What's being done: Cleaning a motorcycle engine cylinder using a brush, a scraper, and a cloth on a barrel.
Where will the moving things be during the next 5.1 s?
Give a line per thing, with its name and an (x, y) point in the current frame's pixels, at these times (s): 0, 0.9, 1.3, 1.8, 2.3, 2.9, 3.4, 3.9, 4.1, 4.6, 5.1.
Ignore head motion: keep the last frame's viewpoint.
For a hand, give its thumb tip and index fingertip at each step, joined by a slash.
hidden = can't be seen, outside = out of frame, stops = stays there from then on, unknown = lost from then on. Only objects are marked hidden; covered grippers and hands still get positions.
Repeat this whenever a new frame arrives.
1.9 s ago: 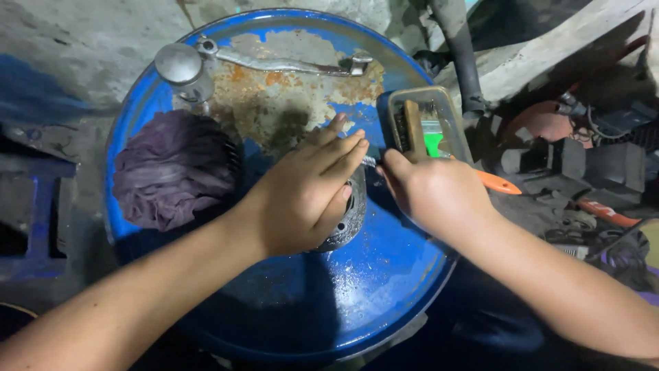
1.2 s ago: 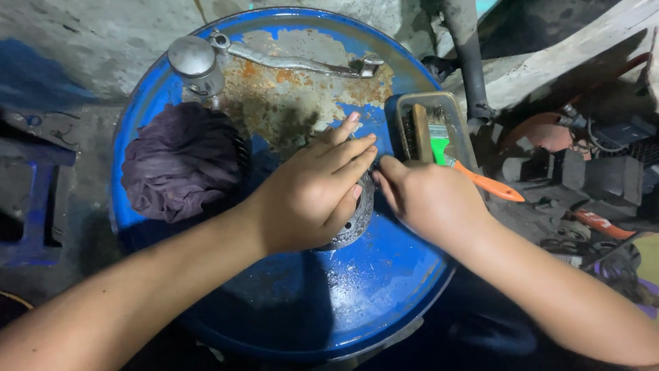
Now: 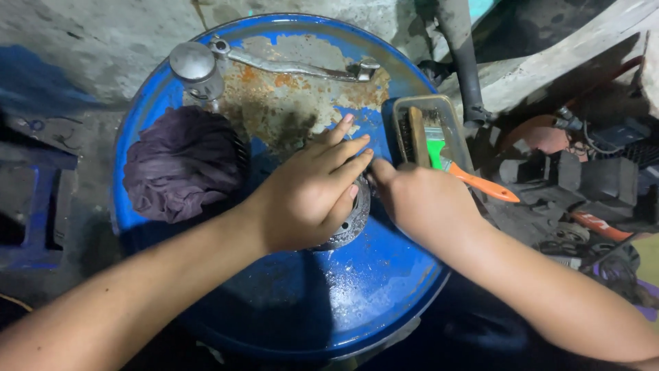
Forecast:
metal engine cylinder: (339, 204) (337, 204) (336, 203) (334, 203) (333, 202) (328, 198) (330, 193) (327, 194) (322, 191) (321, 193) (330, 195)
small black-handled wire brush: (373, 180) (389, 183) (397, 184) (384, 201) (381, 205) (368, 223) (381, 204) (381, 193) (381, 194) (384, 199) (386, 203)
left hand: (351, 185)/(370, 153) (353, 185)/(371, 155) (353, 185)/(370, 156) (355, 186)/(371, 156) (367, 205)/(374, 162) (368, 201)/(388, 161) (373, 198)/(380, 156) (366, 183)/(393, 151) (367, 176)/(383, 145) (366, 171)/(380, 145) (383, 192)/(393, 158)
right hand: (386, 184)/(382, 167) (403, 193)/(389, 180) (403, 191)/(417, 184) (384, 212)/(390, 201) (376, 213)/(385, 201) (365, 226)/(372, 219) (376, 202)/(392, 200) (383, 192)/(403, 196) (367, 216)/(377, 212) (363, 220)/(373, 217) (384, 205)/(387, 202)

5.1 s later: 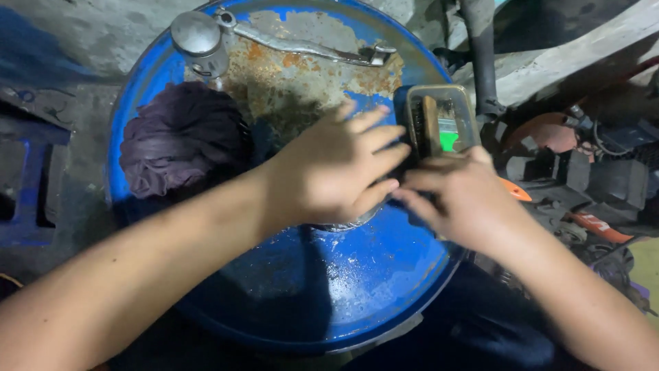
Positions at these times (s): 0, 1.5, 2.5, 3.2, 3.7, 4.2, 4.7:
small black-handled wire brush: (397, 196) (373, 215) hidden (392, 212) (388, 213) (371, 218) (379, 215)
left hand: (396, 185)/(408, 149) (382, 167)/(398, 142) (382, 156)/(379, 129) (385, 162)/(385, 149) (385, 162)/(383, 155) (385, 163)/(384, 153) (387, 160)/(381, 159)
right hand: (395, 198)/(398, 195) (369, 222)/(384, 218) (355, 222)/(360, 217) (394, 221)/(406, 219) (385, 230)/(392, 225) (370, 237)/(373, 230) (367, 236)/(368, 224)

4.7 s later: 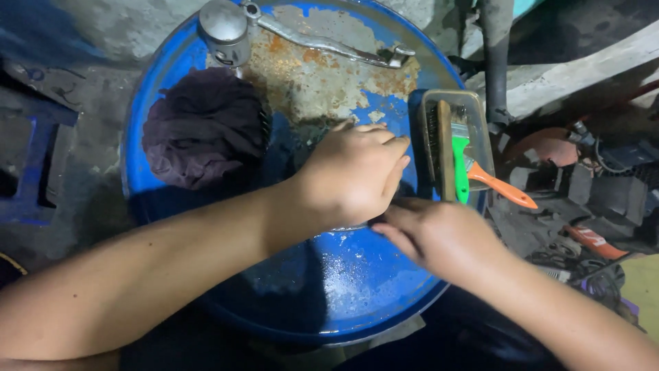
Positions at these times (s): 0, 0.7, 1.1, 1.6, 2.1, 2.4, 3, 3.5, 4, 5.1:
small black-handled wire brush: (390, 214) (400, 212) (417, 217) (399, 215) (390, 218) (382, 219) (380, 226) (380, 221) (398, 220) (398, 224)
left hand: (405, 159)/(397, 159) (404, 159)/(396, 158) (405, 157)/(402, 151) (408, 156)/(397, 159) (407, 156)/(400, 154) (408, 156)/(397, 160) (408, 157)/(398, 158) (407, 157)/(401, 156) (410, 158)/(403, 155) (402, 159)/(412, 138)
right hand: (378, 234)/(378, 223) (402, 225)/(420, 227) (428, 230)/(433, 221) (423, 233)/(394, 215) (394, 236)/(366, 218) (383, 242)/(361, 224) (381, 236)/(350, 224) (377, 241)/(360, 222) (399, 243)/(380, 218) (396, 234)/(368, 216)

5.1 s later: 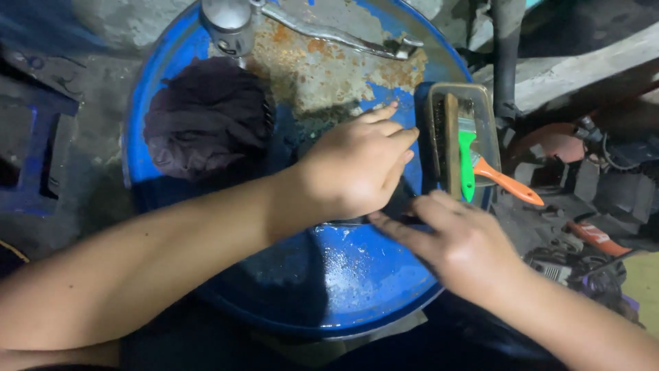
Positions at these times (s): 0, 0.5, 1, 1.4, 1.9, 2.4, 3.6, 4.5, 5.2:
small black-handled wire brush: (404, 218) (426, 215) (411, 213) (382, 225) (417, 215) (426, 207) (430, 201) (420, 209) (405, 216)
left hand: (409, 152)/(419, 131) (410, 154)/(418, 131) (410, 151)/(417, 128) (413, 152)/(416, 134) (414, 156)/(417, 134) (412, 155)/(415, 134) (410, 155)/(417, 129) (411, 153)/(418, 130) (414, 158)/(412, 146)
right hand: (401, 229)/(374, 211) (437, 236)/(414, 219) (410, 237)/(384, 214) (373, 242)/(351, 223) (421, 245)/(397, 216) (428, 234)/(404, 207) (432, 225)/(413, 205) (407, 229)/(391, 205) (402, 237)/(385, 210)

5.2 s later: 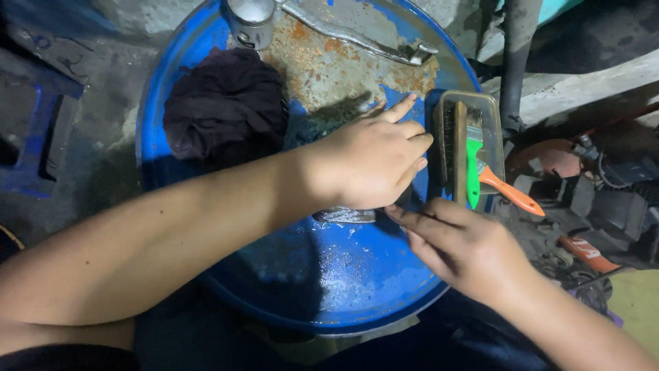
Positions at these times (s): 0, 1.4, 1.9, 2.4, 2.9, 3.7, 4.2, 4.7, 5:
small black-handled wire brush: (414, 217) (398, 225) (397, 235) (371, 270) (365, 264) (373, 271) (380, 260) (375, 261) (377, 272)
right hand: (409, 238)/(394, 211) (406, 258)/(390, 222) (407, 265)/(387, 230) (380, 324)/(347, 250) (346, 296)/(346, 250) (359, 336)/(360, 257) (371, 319)/(362, 247) (368, 328)/(357, 250) (367, 351)/(365, 266)

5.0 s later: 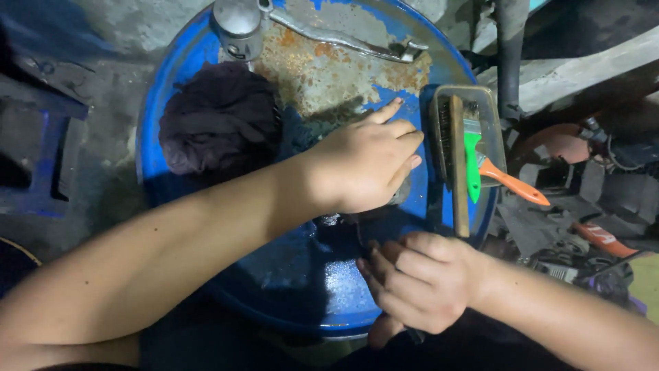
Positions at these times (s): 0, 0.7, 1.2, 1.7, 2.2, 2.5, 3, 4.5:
small black-handled wire brush: (378, 273) (378, 258) (375, 273) (388, 268) (412, 259) (384, 257) (380, 263) (376, 254)
left hand: (419, 158)/(423, 140) (418, 160)/(421, 145) (419, 160)/(417, 150) (419, 160)/(418, 150) (419, 159)/(416, 152) (418, 160)/(416, 151) (420, 161)/(414, 156) (419, 160)/(417, 151)
right hand: (371, 352)/(366, 267) (369, 308)/(359, 244) (365, 319)/(365, 268) (387, 315)/(374, 266) (433, 281)/(389, 253) (377, 314)/(366, 247) (368, 322)/(367, 247) (356, 303)/(356, 237)

